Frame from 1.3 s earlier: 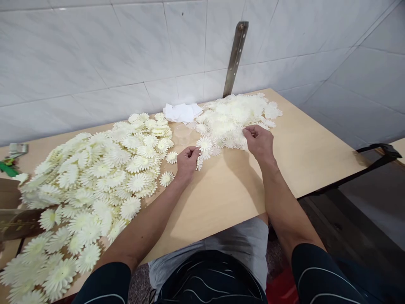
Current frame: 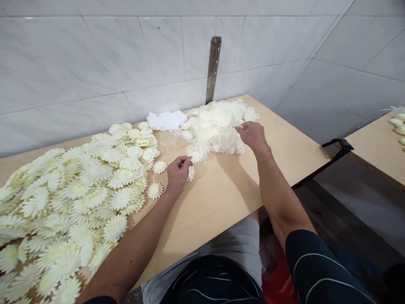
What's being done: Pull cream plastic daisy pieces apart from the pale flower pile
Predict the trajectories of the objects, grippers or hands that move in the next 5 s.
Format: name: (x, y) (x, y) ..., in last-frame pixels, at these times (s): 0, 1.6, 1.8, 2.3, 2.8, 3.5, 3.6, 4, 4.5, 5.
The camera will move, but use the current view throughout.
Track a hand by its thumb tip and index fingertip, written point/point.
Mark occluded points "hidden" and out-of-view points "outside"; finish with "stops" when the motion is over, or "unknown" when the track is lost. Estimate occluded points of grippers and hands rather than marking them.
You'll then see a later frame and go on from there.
stack of cream plastic daisy pieces: (191, 172) (203, 177) (213, 171) (211, 166) (209, 168) (209, 166) (210, 166) (210, 166) (204, 163) (205, 167)
cream plastic daisy piece: (196, 154) (199, 163) (215, 149) stops
left hand: (192, 157)/(191, 159) (209, 159)/(207, 162) (216, 153)/(214, 150) (212, 148)/(212, 151) (212, 151)/(210, 153) (213, 148)/(209, 155) (213, 148)/(209, 155) (213, 149)/(208, 157) (210, 143)/(206, 155) (212, 148)/(210, 155)
right hand: (235, 128)/(240, 131) (226, 131)/(233, 146) (218, 135)/(225, 151) (212, 139)/(218, 155) (213, 141)/(221, 156) (211, 146)/(214, 150) (211, 147)/(214, 151) (217, 144)/(220, 150) (218, 146)/(219, 151) (211, 148)/(217, 153)

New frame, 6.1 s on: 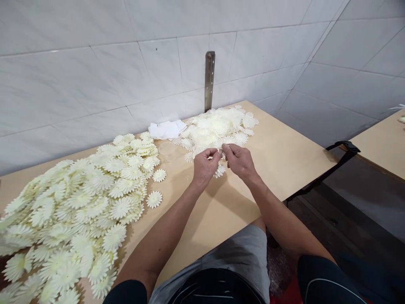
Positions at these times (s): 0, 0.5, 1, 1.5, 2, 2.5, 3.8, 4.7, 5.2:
stack of cream plastic daisy pieces: (220, 170) (216, 169) (215, 172) (214, 174) (213, 173) (211, 172) (209, 172) (207, 160) (201, 157)
cream plastic daisy piece: (221, 152) (220, 152) (221, 153) (222, 152) (217, 153) (220, 153) (218, 153) (223, 142) hidden
left hand: (223, 148)/(221, 155) (218, 148)/(216, 157) (218, 149)/(216, 156) (221, 153)/(218, 155) (216, 151)/(216, 156) (215, 152)/(214, 156) (218, 153)/(215, 155) (211, 154)/(207, 152) (201, 149)/(196, 147)
right hand: (221, 141)/(227, 158) (220, 145)/(226, 154) (218, 142)/(227, 152) (220, 143)/(230, 150) (216, 151)/(218, 154) (223, 147)/(226, 155) (214, 148)/(221, 157) (221, 136)/(223, 145) (192, 153)/(203, 154)

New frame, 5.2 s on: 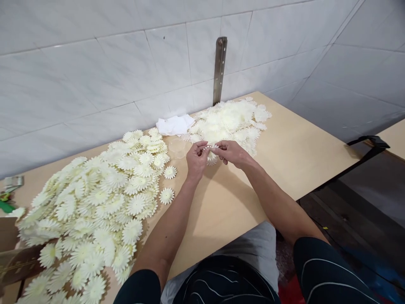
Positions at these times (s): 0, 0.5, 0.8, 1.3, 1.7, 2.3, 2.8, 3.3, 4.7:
stack of cream plastic daisy pieces: (212, 155) (213, 153) (209, 152) (207, 159) (206, 161) (211, 163) (211, 162) (209, 156) (211, 157)
thin translucent daisy piece: hidden hidden (219, 144) (217, 145) (214, 151) (218, 151) (249, 132) hidden hidden
left hand: (212, 146)/(207, 143) (213, 146)/(208, 145) (209, 144)/(205, 144) (213, 141)/(213, 148) (215, 144)/(212, 154) (219, 147)/(217, 155) (216, 145)/(215, 152) (201, 144)/(204, 145) (203, 150)/(203, 154)
right hand: (204, 151)/(214, 151) (214, 147)/(220, 153) (220, 139)/(224, 146) (218, 140)/(222, 145) (218, 149)/(214, 152) (216, 146)/(223, 152) (248, 122)/(253, 137) (214, 146)/(220, 154) (214, 147)/(226, 154)

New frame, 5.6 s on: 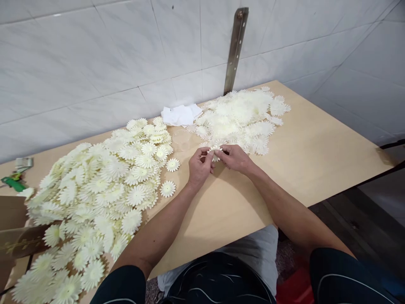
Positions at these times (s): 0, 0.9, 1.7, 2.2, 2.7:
thin white daisy piece: hidden (224, 148) (227, 145) (230, 142) (267, 116)
left hand: (215, 148)/(211, 150) (206, 145)/(201, 151) (207, 146)/(203, 151) (207, 146)/(203, 151) (210, 148)/(206, 152)
right hand: (210, 150)/(224, 158) (222, 143)/(232, 153) (224, 149)/(226, 143) (225, 140)/(233, 142) (264, 116)/(260, 116)

